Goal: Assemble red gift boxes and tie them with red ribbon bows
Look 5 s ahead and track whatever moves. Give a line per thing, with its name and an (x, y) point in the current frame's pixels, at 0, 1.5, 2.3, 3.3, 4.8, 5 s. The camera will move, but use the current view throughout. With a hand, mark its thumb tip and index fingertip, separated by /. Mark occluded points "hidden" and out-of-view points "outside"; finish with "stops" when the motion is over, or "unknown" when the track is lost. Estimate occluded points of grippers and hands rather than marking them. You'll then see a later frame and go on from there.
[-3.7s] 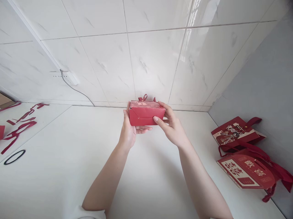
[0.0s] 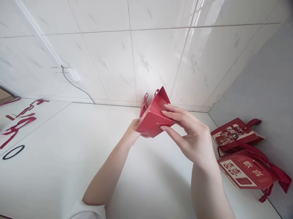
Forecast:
red triangular floral gift box with strap: (155, 116) (148, 110) (150, 114) (152, 131) (155, 137) (154, 135)
left hand: (152, 120)/(156, 121) (138, 114)/(149, 111) (146, 121)/(155, 116) (145, 141)/(147, 129) (155, 126)/(154, 123) (155, 126)/(154, 126)
right hand: (167, 126)/(164, 112) (157, 126)/(158, 104) (160, 128)/(158, 106) (156, 134)/(155, 124) (159, 120)/(158, 123) (159, 124)/(156, 126)

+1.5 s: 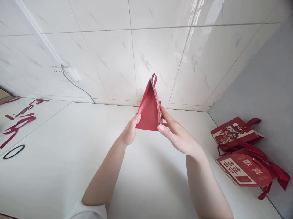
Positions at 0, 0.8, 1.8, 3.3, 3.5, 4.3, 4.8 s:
red triangular floral gift box with strap: (149, 109) (150, 114) (152, 130) (155, 135) (154, 134) (151, 133) (149, 135)
left hand: (139, 113)/(149, 110) (147, 120)/(155, 115) (146, 141)/(147, 128) (156, 125)/(155, 123) (156, 126)/(155, 125) (148, 128)/(149, 122) (142, 130)/(143, 126)
right hand: (158, 125)/(159, 103) (160, 127)/(159, 105) (157, 133)/(155, 123) (160, 119)/(158, 122) (160, 123)/(157, 125) (162, 127)/(159, 119) (159, 129)/(159, 133)

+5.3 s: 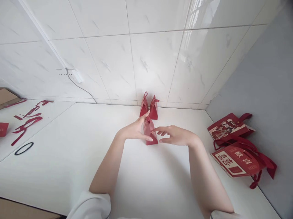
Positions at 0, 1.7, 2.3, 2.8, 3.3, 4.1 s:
red double-happiness gift box with ribbon bow: (239, 160) (197, 173) (99, 189) (44, 198) (21, 204) (20, 200)
left hand: (152, 141)/(149, 113) (145, 164)/(148, 160) outside outside/(160, 216) outside/(161, 216) (143, 140)/(145, 135)
right hand: (160, 140)/(154, 133) (200, 169)/(198, 146) (124, 187)/(110, 172) (79, 188)/(70, 175) (72, 188)/(46, 191) (153, 126)/(152, 117)

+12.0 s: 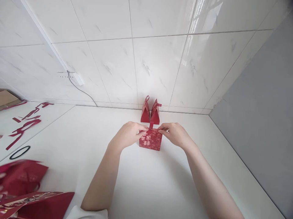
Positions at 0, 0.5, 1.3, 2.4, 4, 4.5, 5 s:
red triangular floral gift box with strap: (151, 139) (180, 129) (176, 113) stops
red triangular floral gift box with strap: (146, 113) (146, 113) (137, 114) (154, 116) (151, 115) (141, 110) (137, 107)
left hand: (146, 131)/(151, 133) (145, 122)/(138, 116) (131, 110)/(130, 110) (138, 110)/(149, 110) (139, 112)/(146, 111) (129, 110)/(135, 108) (124, 110)/(127, 104)
right hand: (162, 129)/(159, 132) (194, 124)/(193, 124) (183, 129)/(180, 126) (157, 125)/(160, 113) (162, 124)/(162, 121) (160, 128)/(163, 124) (162, 127)/(161, 125)

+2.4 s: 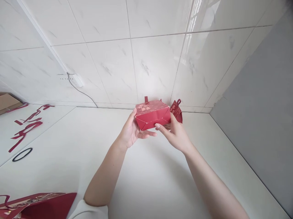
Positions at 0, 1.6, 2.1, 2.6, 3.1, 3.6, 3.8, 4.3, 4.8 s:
red triangular floral gift box with strap: (152, 115) (150, 114) (138, 109) (134, 107) (135, 107) (147, 111) (148, 112) (152, 114) (154, 114)
left hand: (137, 110)/(149, 110) (139, 112)/(146, 111) (129, 110)/(135, 108) (124, 111)/(127, 105) (127, 115)/(122, 103) (134, 110)/(142, 108) (136, 111)/(143, 109) (137, 111)/(144, 109) (136, 111)/(141, 110)
right hand: (157, 124)/(159, 112) (162, 124)/(162, 121) (160, 128)/(163, 123) (162, 126)/(161, 125) (162, 125)/(161, 126) (164, 125)/(165, 126) (162, 127)/(165, 128) (163, 132)/(164, 132) (163, 134)/(164, 134)

